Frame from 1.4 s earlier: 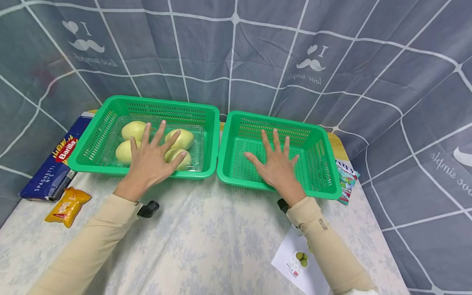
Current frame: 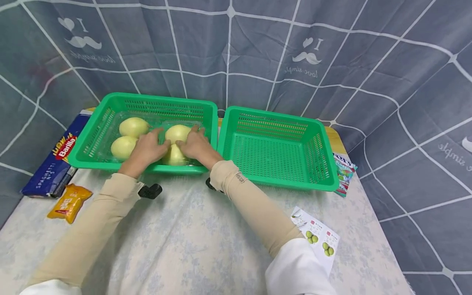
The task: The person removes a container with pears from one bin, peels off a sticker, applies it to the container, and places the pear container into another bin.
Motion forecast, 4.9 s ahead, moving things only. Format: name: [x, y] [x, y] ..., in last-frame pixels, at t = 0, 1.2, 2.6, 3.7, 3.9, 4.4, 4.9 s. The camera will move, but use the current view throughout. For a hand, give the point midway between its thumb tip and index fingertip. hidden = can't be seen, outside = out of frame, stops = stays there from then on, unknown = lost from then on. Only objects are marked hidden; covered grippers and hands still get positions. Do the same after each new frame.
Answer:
clear plastic container with two pears: [178, 145] [178, 144] [178, 133] [184, 166] [186, 182] [193, 215] [198, 220]
left hand: [162, 133] [159, 131] [149, 113] [156, 140] [158, 154] [173, 183] [179, 190]
right hand: [186, 132] [188, 127] [204, 116] [215, 137] [215, 148] [223, 179] [226, 188]

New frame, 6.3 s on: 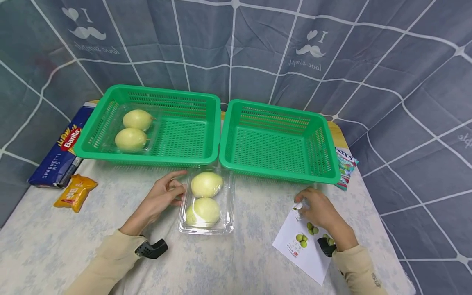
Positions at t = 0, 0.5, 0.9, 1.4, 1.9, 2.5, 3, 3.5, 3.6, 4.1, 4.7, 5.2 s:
white sticker with a pear picture: [298, 206] [300, 198] [263, 195] [224, 191] [213, 190] [212, 194] stops
left hand: [183, 179] [184, 181] [181, 178] [208, 184] [205, 181] [205, 183] [203, 185] [204, 186] [204, 186] [201, 185] [199, 192] [201, 195]
right hand: [296, 207] [298, 199] [264, 194] [229, 192] [220, 188] [219, 192] [218, 194] [218, 194] [218, 194] [223, 191] [220, 191] [217, 195]

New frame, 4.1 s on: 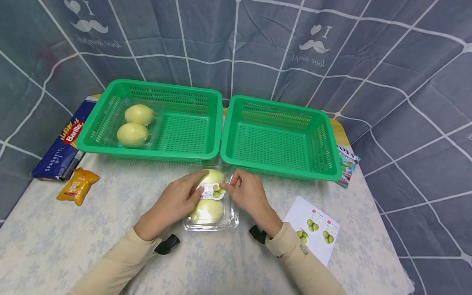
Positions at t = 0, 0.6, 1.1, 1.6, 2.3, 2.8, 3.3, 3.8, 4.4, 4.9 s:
left hand: [202, 180] [200, 188] [201, 191] [200, 192] [199, 193] [200, 193] [198, 192] [187, 184] stops
right hand: [224, 187] [221, 187] [218, 191] [218, 192] [218, 193] [219, 193] [223, 194] [233, 186] stops

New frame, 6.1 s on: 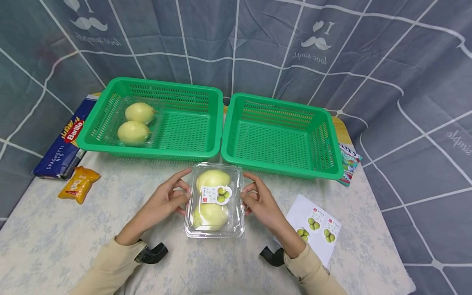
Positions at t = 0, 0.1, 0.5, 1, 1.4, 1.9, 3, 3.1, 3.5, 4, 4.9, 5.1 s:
clear plastic container with two pears: [215, 201] [215, 201] [216, 201] [220, 196] [226, 185] [231, 167] [255, 133] [255, 131] [257, 129] [259, 131] [256, 132] [255, 132]
white sticker with a pear picture: [216, 195] [216, 195] [218, 196] [222, 189] [229, 177] [233, 160] [258, 123] [259, 121] [259, 121] [261, 123] stops
left hand: [188, 182] [188, 182] [189, 182] [193, 174] [198, 160] [202, 148] [230, 123] [232, 121] [240, 121] [249, 123] [252, 126] [254, 126]
right hand: [240, 183] [240, 183] [243, 184] [249, 178] [255, 167] [261, 148] [278, 122] [277, 121] [277, 120] [281, 124] [270, 129] [270, 129]

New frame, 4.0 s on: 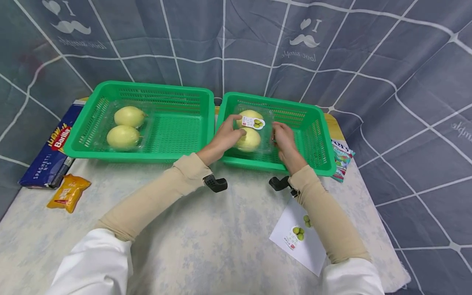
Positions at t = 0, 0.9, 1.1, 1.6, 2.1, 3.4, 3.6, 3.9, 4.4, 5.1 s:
clear plastic container with two pears: [127, 127] [127, 127] [127, 127] [127, 127] [127, 127] [141, 127] [144, 127] [149, 130] [158, 133] [159, 134]
left hand: [241, 123] [244, 126] [246, 126] [248, 123] [160, 104] [116, 119] [121, 119] [128, 121] [138, 122] [139, 123]
right hand: [272, 123] [263, 128] [262, 128] [264, 128] [252, 125] [182, 131] [178, 129] [171, 127] stops

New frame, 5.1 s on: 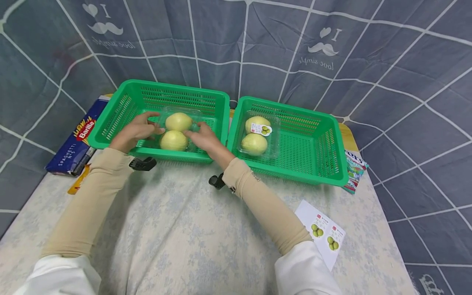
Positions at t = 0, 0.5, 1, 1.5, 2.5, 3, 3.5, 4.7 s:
clear plastic container with two pears: [177, 131] [177, 129] [179, 123] [184, 120] [187, 118] [189, 123] [199, 134] [206, 166]
left hand: [158, 120] [154, 117] [153, 112] [157, 107] [159, 102] [160, 107] [171, 120] [179, 145]
right hand: [189, 126] [190, 122] [199, 118] [204, 112] [212, 109] [216, 112] [226, 120] [236, 153]

